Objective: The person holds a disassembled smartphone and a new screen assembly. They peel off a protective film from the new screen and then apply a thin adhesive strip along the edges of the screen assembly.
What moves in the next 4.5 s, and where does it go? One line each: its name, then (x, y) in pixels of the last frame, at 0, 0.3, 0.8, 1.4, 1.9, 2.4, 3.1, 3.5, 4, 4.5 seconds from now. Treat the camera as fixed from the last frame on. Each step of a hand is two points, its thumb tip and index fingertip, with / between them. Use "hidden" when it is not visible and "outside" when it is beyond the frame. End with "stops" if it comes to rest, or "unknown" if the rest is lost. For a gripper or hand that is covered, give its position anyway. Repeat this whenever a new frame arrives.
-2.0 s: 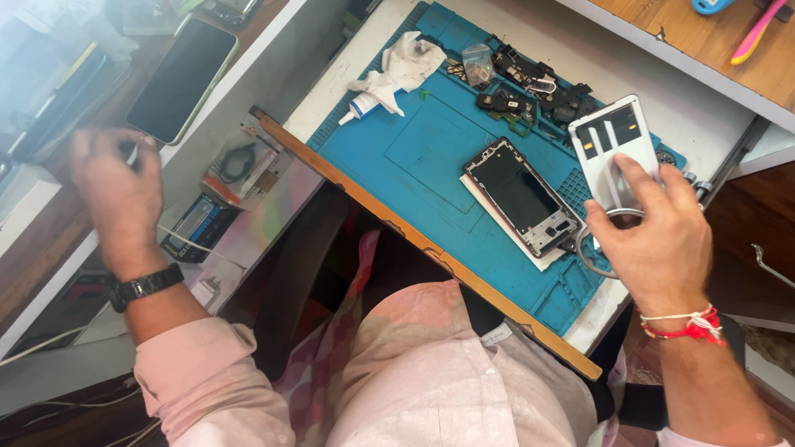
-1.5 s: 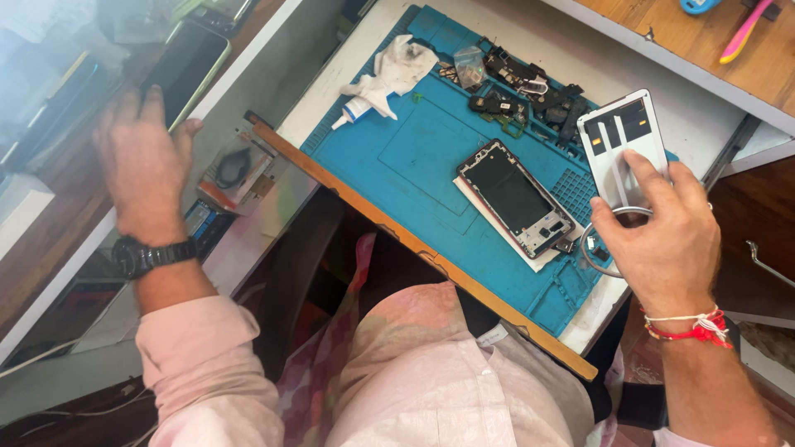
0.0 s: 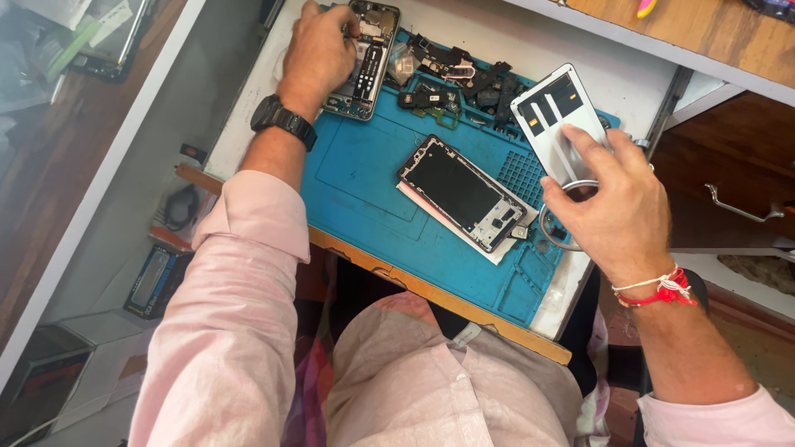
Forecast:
white-backed phone screen assembly: (565, 128) (565, 129) (565, 131) (563, 135) (558, 135) (559, 137) (553, 139) (556, 138) (541, 133) (506, 129)
thin adhesive tape roll: (574, 216) (573, 215) (573, 217) (576, 217) (573, 219) (572, 221) (568, 220) (572, 219) (551, 216) (547, 219)
left hand: (353, 41)/(355, 27) (354, 39)/(363, 29) (360, 29)/(366, 25) (369, 28)/(362, 17) (365, 44)/(359, 29) (375, 63)/(370, 42) (382, 61)/(382, 33) (392, 48)/(381, 6) (519, 95)/(528, 91) (504, 103)/(499, 84)
right hand: (545, 185)/(569, 128) (544, 186)/(568, 130) (546, 187)/(567, 131) (546, 188)/(564, 132) (543, 191)/(561, 136) (543, 192)/(561, 138) (539, 192)/(554, 138) (543, 190)/(559, 136) (524, 189)/(543, 134) (513, 186)/(526, 151)

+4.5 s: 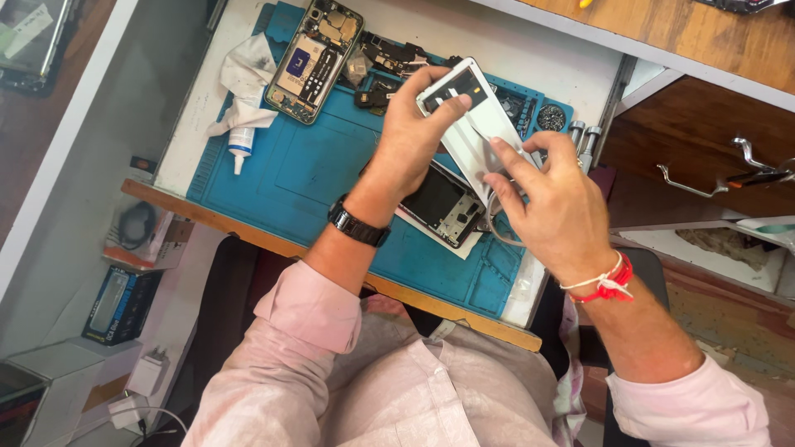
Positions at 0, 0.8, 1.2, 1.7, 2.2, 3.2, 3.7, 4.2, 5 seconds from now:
white-backed phone screen assembly: (472, 125) (470, 128) (463, 126) (467, 122) (478, 215) (471, 164) (471, 160) (463, 114) (523, 131)
thin adhesive tape roll: (518, 214) (511, 232) (514, 232) (535, 229) (525, 267) (563, 204) (561, 221) (557, 248) (507, 238)
left hand: (468, 99)/(462, 79) (466, 100)/(464, 80) (456, 96)/(452, 79) (441, 83)/(434, 64) (445, 204)/(435, 159) (485, 161)/(491, 132) (490, 162)/(489, 132) (475, 106)/(457, 89) (468, 117)/(492, 67)
right hand: (483, 183)/(493, 147) (467, 202)/(484, 156) (469, 210)/(477, 160) (493, 189)/(545, 126) (525, 238)/(547, 189) (541, 176)/(548, 166) (527, 194)/(539, 193) (532, 224)/(538, 214) (514, 177)/(506, 152)

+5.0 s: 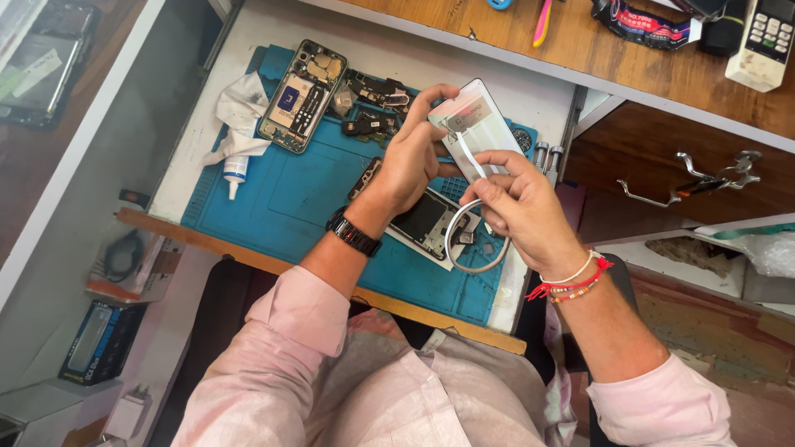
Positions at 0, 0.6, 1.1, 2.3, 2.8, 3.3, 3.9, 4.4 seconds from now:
white-backed phone screen assembly: (484, 143) (484, 144) (484, 143) (481, 140) (477, 143) (480, 146) (479, 148) (469, 147)
thin adhesive tape roll: (477, 237) (470, 231) (466, 230) (458, 229) (483, 228) (483, 238) (479, 238) (486, 245)
right hand: (479, 182)/(471, 162) (475, 182)/(467, 156) (468, 184)/(462, 155) (467, 194)/(463, 158) (456, 201)/(477, 148) (446, 205)/(463, 159) (445, 206)/(462, 159) (455, 222)/(464, 173)

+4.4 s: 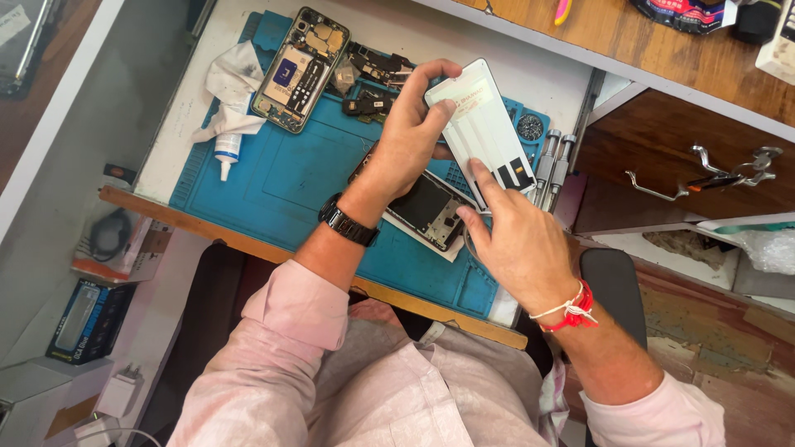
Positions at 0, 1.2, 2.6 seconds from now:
white-backed phone screen assembly: (481, 133) (476, 125) (433, 146)
thin adhesive tape roll: (494, 238) (502, 215) (529, 225)
left hand: (450, 104)/(458, 70) (447, 114)/(424, 41) (485, 169)/(473, 119)
right hand: (462, 214)/(474, 161) (514, 187)/(556, 130) (502, 203)/(508, 193)

